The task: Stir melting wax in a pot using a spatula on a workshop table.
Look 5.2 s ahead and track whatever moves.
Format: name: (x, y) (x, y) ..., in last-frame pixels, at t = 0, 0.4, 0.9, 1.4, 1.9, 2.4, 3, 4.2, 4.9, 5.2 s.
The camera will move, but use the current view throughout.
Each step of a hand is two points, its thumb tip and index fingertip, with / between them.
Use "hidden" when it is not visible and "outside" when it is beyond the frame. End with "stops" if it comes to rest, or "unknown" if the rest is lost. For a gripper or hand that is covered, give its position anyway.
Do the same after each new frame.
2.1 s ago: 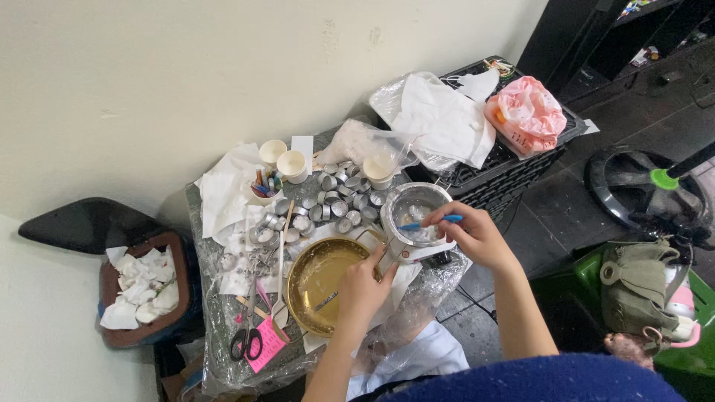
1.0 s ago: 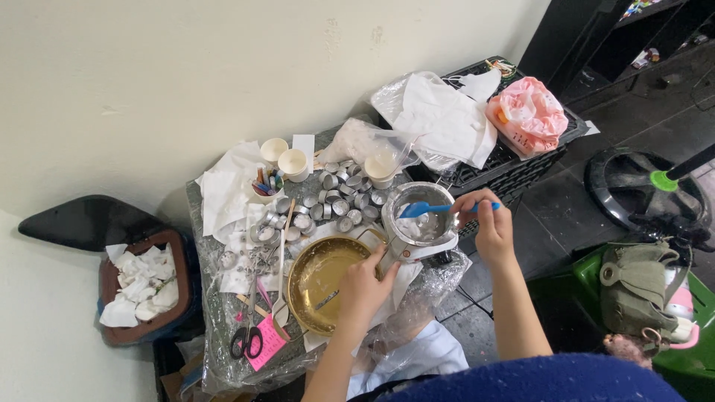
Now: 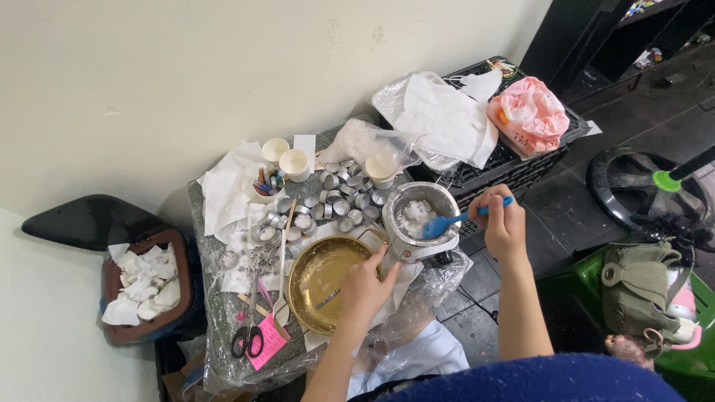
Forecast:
blue spatula: (464, 216) (454, 217) (463, 214) (462, 207) (460, 189) (437, 173) (453, 185) (434, 186) (424, 188) (426, 195)
right hand: (495, 194)/(484, 203) (480, 201)/(471, 210) (486, 195)/(477, 205) (464, 213)/(483, 198) (467, 177)/(481, 172) (438, 159)/(446, 150) (452, 175)/(456, 175) (427, 183)/(435, 175) (421, 190)/(421, 185) (425, 196)/(424, 193)

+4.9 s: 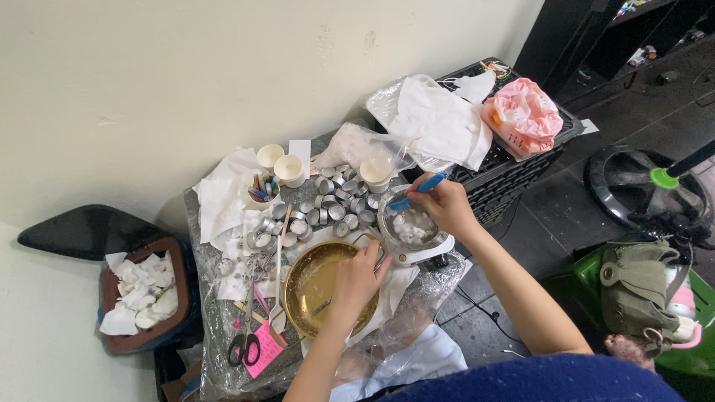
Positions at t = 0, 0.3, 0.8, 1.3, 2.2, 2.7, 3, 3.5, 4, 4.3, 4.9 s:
blue spatula: (417, 192) (419, 199) (434, 186) (446, 191) (446, 212) (452, 206) (456, 204) (447, 227) (453, 221) (458, 221) (449, 223)
right hand: (413, 194)/(414, 189) (418, 200)/(417, 197) (433, 186)/(431, 181) (447, 192)/(444, 188) (435, 199)/(445, 202) (454, 191)/(461, 190) (463, 197)/(469, 185) (465, 216)/(460, 229) (471, 210)/(462, 219) (476, 208)/(466, 217) (465, 214)/(457, 220)

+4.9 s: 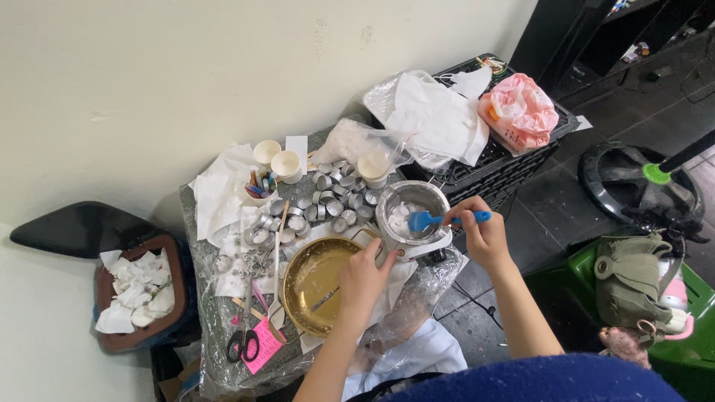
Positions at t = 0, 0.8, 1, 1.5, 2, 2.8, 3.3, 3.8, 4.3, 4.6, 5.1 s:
blue spatula: (447, 219) (461, 212) (461, 213) (449, 209) (447, 212) (442, 214) (443, 214) (418, 212) (435, 197) (427, 205) (442, 205)
right hand: (463, 209)/(455, 216) (479, 199)/(471, 206) (483, 203)/(472, 208) (467, 199)/(459, 204) (464, 199)/(455, 205) (452, 202)/(447, 207) (454, 197)/(448, 205) (415, 199)/(418, 201) (439, 183)/(439, 189) (430, 190)/(430, 199) (446, 187)/(444, 192)

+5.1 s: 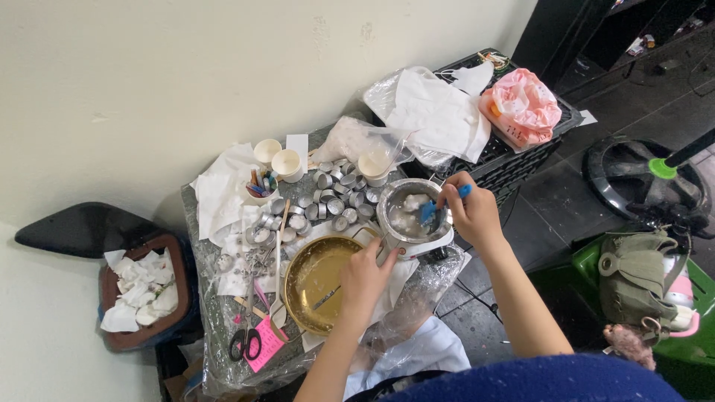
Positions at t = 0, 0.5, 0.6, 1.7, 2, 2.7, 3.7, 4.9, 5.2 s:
blue spatula: (444, 202) (447, 202) (437, 208) (436, 217) (468, 218) (468, 225) (442, 225) (451, 218) (459, 224)
left hand: (397, 251)/(381, 241) (397, 251)/(381, 241) (398, 251)/(381, 243) (403, 253)/(381, 239) (392, 263)/(379, 240) (400, 269)/(385, 245) stops
right hand: (447, 185)/(446, 189) (458, 183)/(452, 193) (449, 193)/(444, 201) (451, 221)/(448, 214) (492, 211)/(486, 210) (500, 225)/(501, 219) (459, 224)/(460, 220) (473, 213)/(474, 205) (472, 213)/(477, 210)

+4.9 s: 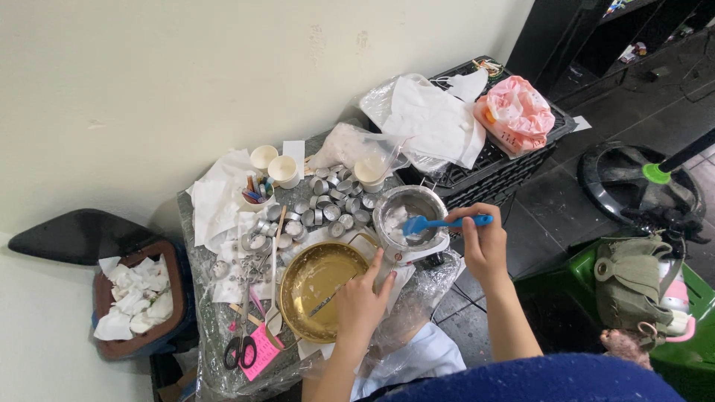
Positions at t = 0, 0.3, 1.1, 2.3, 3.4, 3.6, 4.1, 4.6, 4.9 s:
blue spatula: (446, 223) (453, 229) (440, 226) (451, 227) (431, 222) (425, 218) (412, 195) (435, 190) (424, 207)
right hand: (468, 218)/(468, 210) (467, 218)/(471, 215) (452, 220)/(457, 215) (473, 217)/(475, 214) (442, 215)/(448, 211) (430, 210)/(436, 207) (406, 165)/(419, 171) (438, 166)/(447, 168) (426, 187)/(426, 190)

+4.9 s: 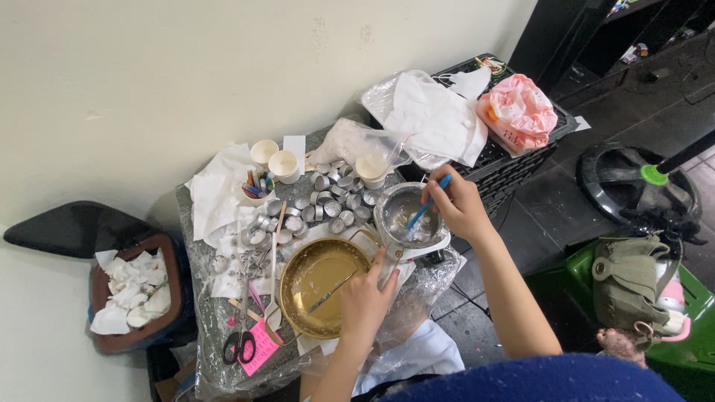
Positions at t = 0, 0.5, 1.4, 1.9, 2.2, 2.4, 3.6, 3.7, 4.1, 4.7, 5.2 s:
blue spatula: (428, 203) (430, 206) (429, 206) (448, 196) (427, 207) (435, 209) (448, 195) (447, 195) (447, 199) (438, 205) (424, 212)
left hand: (397, 272)/(383, 248) (397, 273)/(383, 249) (400, 270)/(384, 247) (400, 270)/(384, 246) (400, 270)/(384, 247) (399, 270)/(383, 246) (376, 252)/(363, 236) (377, 252)/(363, 237) (378, 253)/(364, 238) (378, 252)/(362, 238) (386, 259)/(371, 242)
right hand: (431, 183)/(430, 187) (440, 187)/(438, 190) (437, 193)/(435, 196) (471, 180)/(465, 180) (446, 203)/(443, 193) (455, 198)/(450, 192) (452, 195)/(453, 183) (449, 194)/(452, 182) (444, 188)/(451, 175) (429, 186)/(442, 177) (426, 196)/(425, 200)

